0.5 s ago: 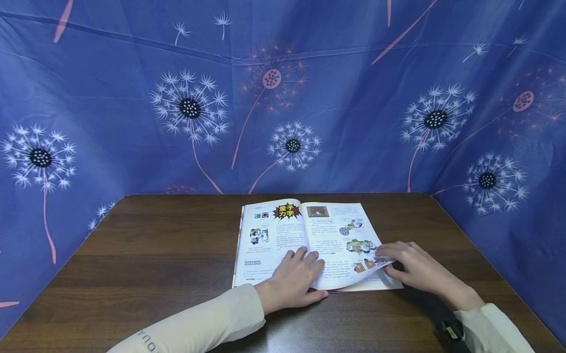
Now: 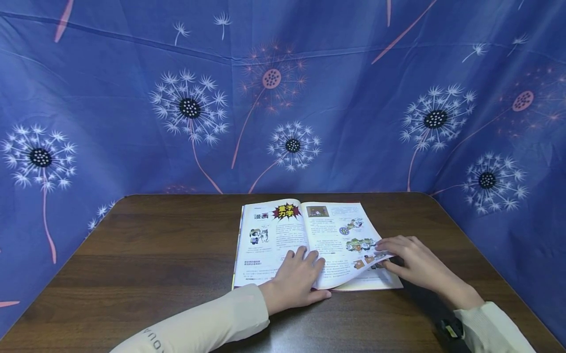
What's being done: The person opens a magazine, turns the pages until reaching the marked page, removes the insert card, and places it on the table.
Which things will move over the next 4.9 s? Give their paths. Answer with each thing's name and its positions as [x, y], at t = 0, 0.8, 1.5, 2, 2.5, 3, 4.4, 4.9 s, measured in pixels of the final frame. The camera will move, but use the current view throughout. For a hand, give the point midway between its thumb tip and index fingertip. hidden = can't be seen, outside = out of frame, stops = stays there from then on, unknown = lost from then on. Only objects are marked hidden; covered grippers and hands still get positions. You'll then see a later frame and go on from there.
left hand: [332, 281] [331, 279] [330, 272] [330, 267] [331, 264] [333, 270] [332, 283] [332, 285]
right hand: [386, 259] [388, 248] [390, 245] [386, 249] [381, 249] [378, 246] [369, 230] [365, 226]

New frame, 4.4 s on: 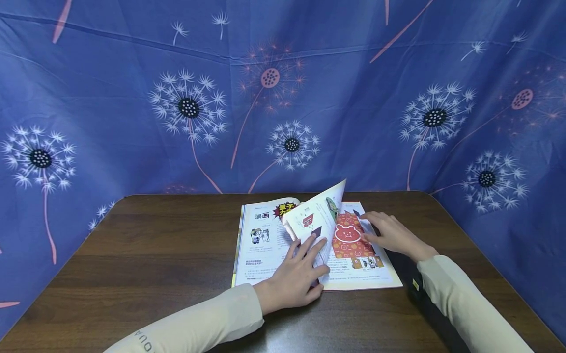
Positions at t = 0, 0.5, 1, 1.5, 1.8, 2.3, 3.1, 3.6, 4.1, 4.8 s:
right hand: [368, 229] [364, 225] [361, 224] [357, 223] [358, 222] [357, 222] [356, 222] [358, 219] [357, 216] [359, 211]

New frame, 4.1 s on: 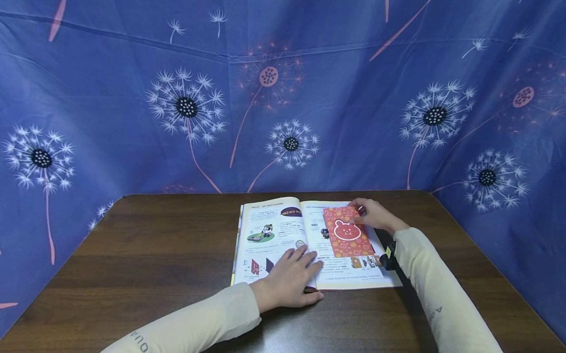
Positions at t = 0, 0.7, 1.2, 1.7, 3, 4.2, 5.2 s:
red card with bear design: [348, 230] [348, 229] [350, 227] [360, 227] [404, 239] [407, 244] [406, 246]
right hand: [356, 215] [358, 210] [362, 208] [372, 208] [417, 221] [414, 225] [410, 219]

